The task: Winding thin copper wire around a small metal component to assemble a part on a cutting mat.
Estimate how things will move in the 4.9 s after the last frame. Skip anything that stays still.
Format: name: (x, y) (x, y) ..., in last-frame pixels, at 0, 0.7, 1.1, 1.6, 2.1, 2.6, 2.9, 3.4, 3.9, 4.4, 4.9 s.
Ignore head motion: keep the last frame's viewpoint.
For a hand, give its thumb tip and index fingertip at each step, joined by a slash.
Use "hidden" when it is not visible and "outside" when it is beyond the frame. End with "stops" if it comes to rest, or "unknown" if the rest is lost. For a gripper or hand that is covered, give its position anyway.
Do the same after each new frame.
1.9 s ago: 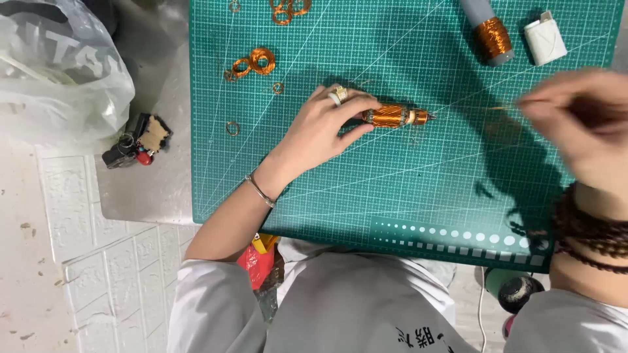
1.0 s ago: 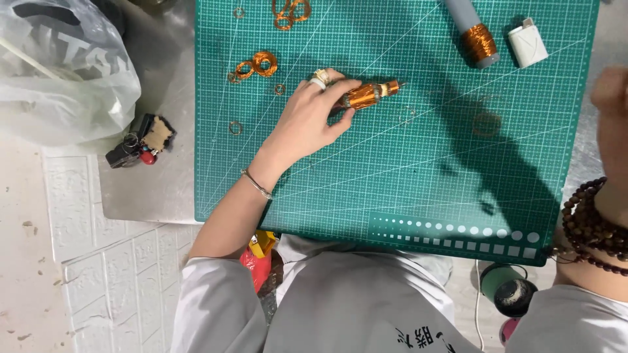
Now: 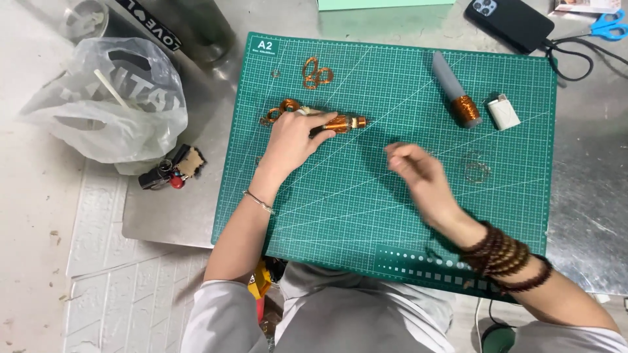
copper-wrapped metal component: (339, 124) (369, 147) (366, 151) (367, 150) (367, 153) (367, 156) (366, 155) (368, 151) stops
thin copper wire strand: (384, 145) (398, 162) (395, 158) (376, 162) (391, 172) (397, 169) (397, 170) (394, 170) (396, 156) (393, 154) (390, 153)
left hand: (332, 135)/(337, 119) (360, 154)/(366, 142) (357, 159)/(363, 147) (359, 162)/(363, 146) (359, 166)/(363, 145) (356, 170)/(358, 147) (357, 169)/(357, 146) (358, 165)/(357, 143) (362, 158)/(369, 145) stops
right hand: (395, 159)/(386, 163) (409, 166)/(398, 170) (401, 160)/(398, 159) (387, 176)/(382, 185) (398, 172)/(394, 183) (402, 170)/(400, 177) (401, 172)/(398, 178) (398, 174)/(396, 179) (402, 157)/(403, 159) (399, 150)/(399, 150) (396, 152)/(394, 151)

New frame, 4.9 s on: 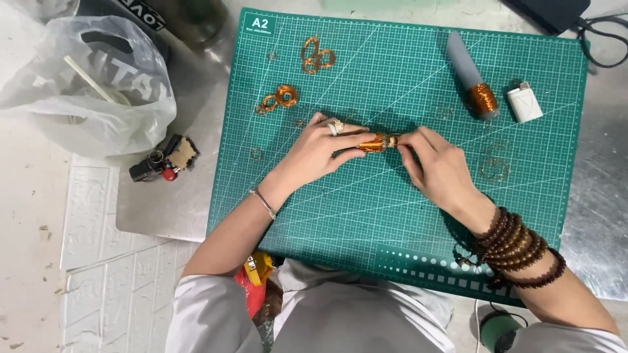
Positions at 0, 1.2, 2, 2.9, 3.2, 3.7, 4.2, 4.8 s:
thin copper wire strand: (395, 147) hidden hidden (425, 146) (390, 166) (391, 170) (412, 150) (402, 150)
left hand: (364, 155)/(373, 139) (364, 154)/(372, 140) (369, 154)/(375, 138) (378, 162)/(384, 142) (384, 170)/(388, 165) (377, 167)/(380, 170) (370, 153)/(377, 136) (373, 152)/(376, 145)
right hand: (403, 146)/(400, 145) (395, 144)/(399, 151) (397, 146)/(398, 147) (440, 144)/(440, 144) (397, 166)/(392, 166) (402, 175)/(398, 178) (417, 155)/(417, 156) (412, 145)/(415, 146)

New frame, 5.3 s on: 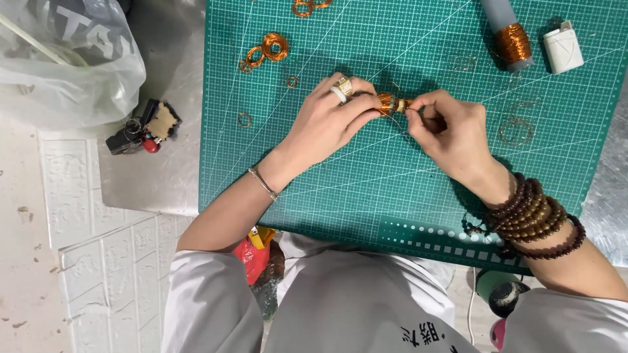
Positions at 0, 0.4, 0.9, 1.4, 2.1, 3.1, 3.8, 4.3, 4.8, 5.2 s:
left hand: (378, 111)/(376, 110) (379, 112)/(376, 108) (375, 116)/(377, 104) (374, 119)/(378, 107) (380, 125)/(382, 114) stops

